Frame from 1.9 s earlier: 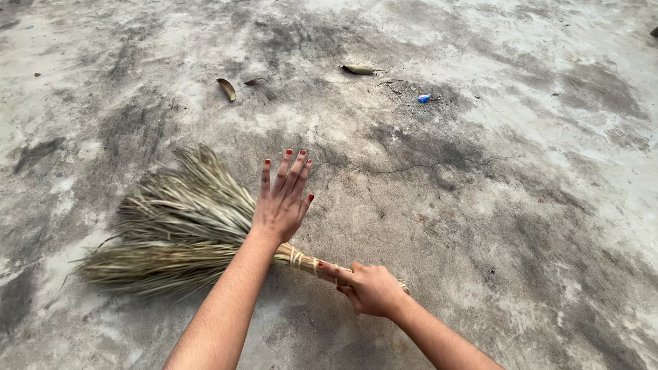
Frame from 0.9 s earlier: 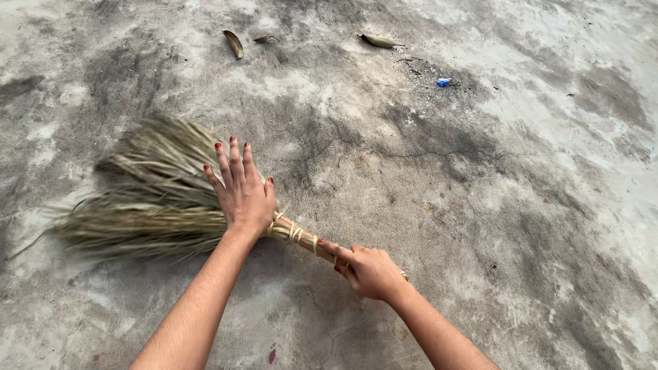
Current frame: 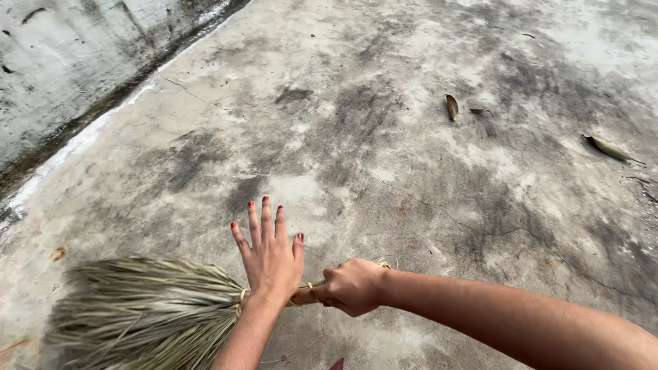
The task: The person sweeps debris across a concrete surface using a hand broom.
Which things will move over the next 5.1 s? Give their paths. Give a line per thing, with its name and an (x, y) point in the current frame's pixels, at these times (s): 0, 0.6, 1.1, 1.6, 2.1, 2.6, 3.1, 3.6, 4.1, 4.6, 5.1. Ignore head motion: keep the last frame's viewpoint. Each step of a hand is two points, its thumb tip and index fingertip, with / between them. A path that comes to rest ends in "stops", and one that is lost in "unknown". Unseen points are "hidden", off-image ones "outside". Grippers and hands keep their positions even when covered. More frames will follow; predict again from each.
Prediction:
straw hand broom: (200, 306) (401, 149) (240, 158) (198, 204) (303, 90) (78, 261) (175, 115) (311, 77) (187, 100) (199, 81) (379, 50)
left hand: (299, 238)/(277, 209) (238, 249)/(234, 211) (253, 227)/(252, 182) (218, 219)/(191, 187) (191, 168)/(165, 136) (185, 154)/(156, 128) (168, 172)/(136, 150) (171, 155)/(150, 128) (205, 129)/(191, 99) (197, 118)/(176, 87) (211, 136)/(193, 113)
right hand: (323, 306)/(293, 300) (446, 213)/(443, 191) (328, 222)/(313, 203) (308, 219)/(289, 206) (345, 162)/(346, 133) (199, 256)/(170, 256) (261, 137)/(247, 123) (355, 113)/(351, 96) (267, 152)/(266, 151) (273, 114)/(267, 113) (385, 105)/(396, 86)

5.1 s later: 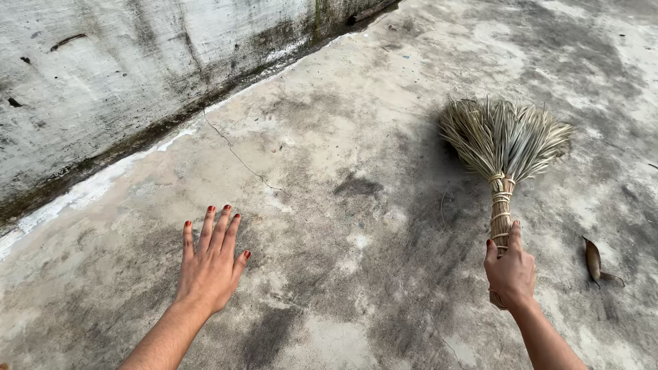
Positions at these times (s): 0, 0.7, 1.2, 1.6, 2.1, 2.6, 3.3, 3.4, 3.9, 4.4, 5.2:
straw hand broom: (503, 166) (353, 256) (366, 258) (357, 217) (198, 257) (517, 208) (356, 257) (434, 263) (379, 170) (300, 200) (264, 196)
left hand: (245, 255)/(232, 217) (177, 258)/(155, 251) (203, 254)/(186, 243) (193, 242)/(163, 220) (239, 285)/(238, 242) (259, 258)/(262, 218) (302, 264)/(313, 226) (288, 261)/(296, 224) (292, 244)/(312, 202) (364, 219)/(380, 188) (360, 172)/(355, 139)
right hand: (493, 246)/(517, 222) (445, 330)/(446, 302) (443, 331)/(450, 310) (407, 336)/(410, 329) (284, 305)/(280, 303) (504, 260)/(505, 254) (432, 353)/(414, 318) outside/(488, 337) (432, 270)/(437, 234) (391, 248)/(378, 225) (352, 241)/(336, 223)

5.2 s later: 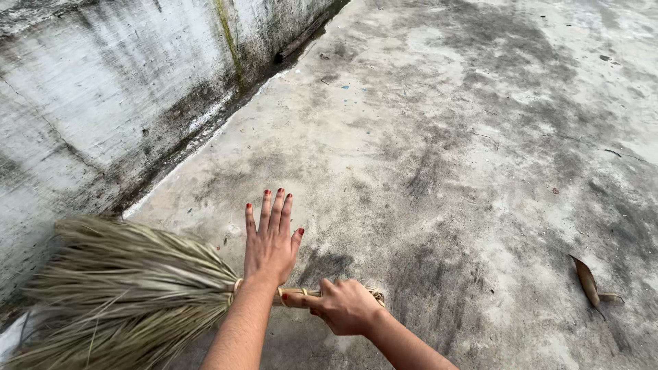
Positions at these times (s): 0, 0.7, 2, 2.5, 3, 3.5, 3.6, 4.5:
straw hand broom: (190, 293) (509, 159) (432, 326) (632, 323) outside outside outside outside
curled yellow-green leaf: outside outside outside outside outside outside outside (587, 147)
left hand: (301, 230)/(287, 193) (318, 229)/(310, 192) (494, 332)/(537, 314) (490, 324)/(517, 300) outside (563, 361)/(582, 334) (552, 340)/(568, 309) outside
right hand: (310, 314)/(288, 296) (522, 251)/(528, 221) outside outside outside outside outside outside

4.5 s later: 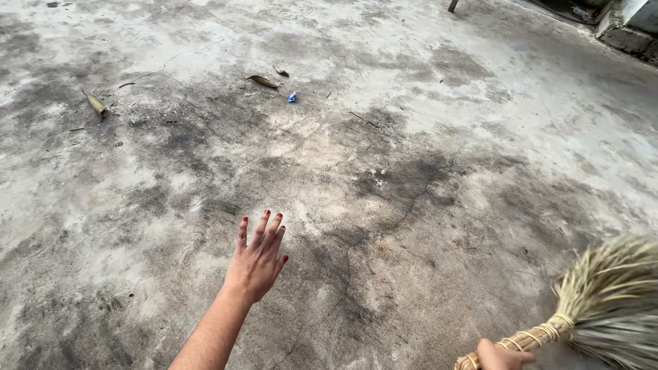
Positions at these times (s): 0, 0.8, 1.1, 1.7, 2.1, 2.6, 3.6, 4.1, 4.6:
straw hand broom: (581, 319) (379, 97) (544, 202) (356, 132) (445, 91) outside outside outside (503, 150)
left hand: (287, 257)/(279, 226) (273, 219)/(261, 189) (324, 197)/(315, 169) (336, 166)/(330, 134) (345, 157)/(339, 125) (403, 190)/(408, 165) (460, 193)/(476, 167) (448, 178)/(460, 149) (436, 175)/(445, 144)
right hand: (480, 342)/(522, 342) (374, 210)/(389, 173) (457, 250)/(500, 239) (361, 215)/(376, 180) (425, 198)/(443, 169) outside (597, 358)/outside (584, 320)/(638, 348) (472, 221)/(502, 196)

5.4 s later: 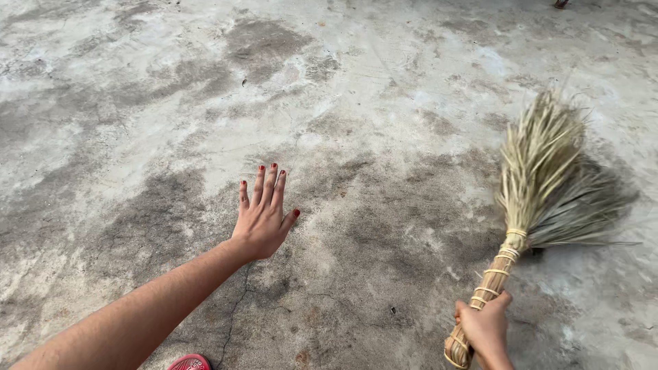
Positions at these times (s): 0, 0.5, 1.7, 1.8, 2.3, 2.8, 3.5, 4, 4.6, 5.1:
straw hand broom: (529, 216) (446, 160) (315, 111) (382, 102) (520, 160) (271, 96) outside (448, 104) (504, 103) (417, 165)
left hand: (296, 210)/(280, 171) (354, 181)/(334, 146) (303, 160)/(297, 120) (303, 164)/(300, 126) (312, 170)/(305, 139) (306, 160)/(307, 124) (328, 171)/(330, 142) (290, 194)/(285, 165) (327, 155)/(324, 121) (323, 162)/(310, 130)
right hand: (461, 307)/(492, 293) (447, 301)/(483, 252) (345, 221)/(364, 163) (384, 219)/(408, 172) (451, 231)/(497, 214) (312, 184)/(322, 139) (566, 297)/(601, 297) (426, 198)/(454, 164) (478, 227)/(499, 194) (419, 281)/(437, 249)

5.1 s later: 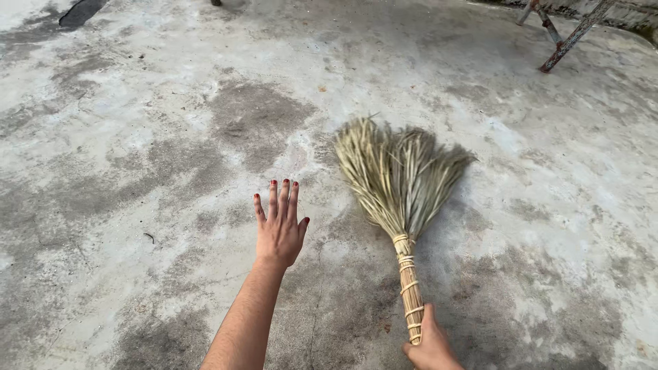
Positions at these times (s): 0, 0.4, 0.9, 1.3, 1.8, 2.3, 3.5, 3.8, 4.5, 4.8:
straw hand broom: (402, 216) (410, 107) (352, 143) (167, 176) (453, 174) (140, 178) (241, 116) (333, 205) (325, 101) (321, 161)
left hand: (307, 219)/(294, 185) (277, 210)/(261, 174) (218, 231)/(206, 189) (251, 230)/(247, 184) (244, 216)/(228, 178) (215, 220)/(192, 180) (188, 236)/(174, 196) (194, 223)/(173, 189) (154, 217)/(119, 190) (168, 221)/(138, 189)
right hand: (409, 343)/(425, 305) (413, 228)/(424, 205) (333, 237)/(353, 215) (246, 285)/(244, 248) (384, 220)/(417, 220) (199, 284)/(200, 262) (274, 220)/(282, 222) (258, 293)/(272, 283) (302, 206)/(310, 200) (295, 254)/(307, 240)

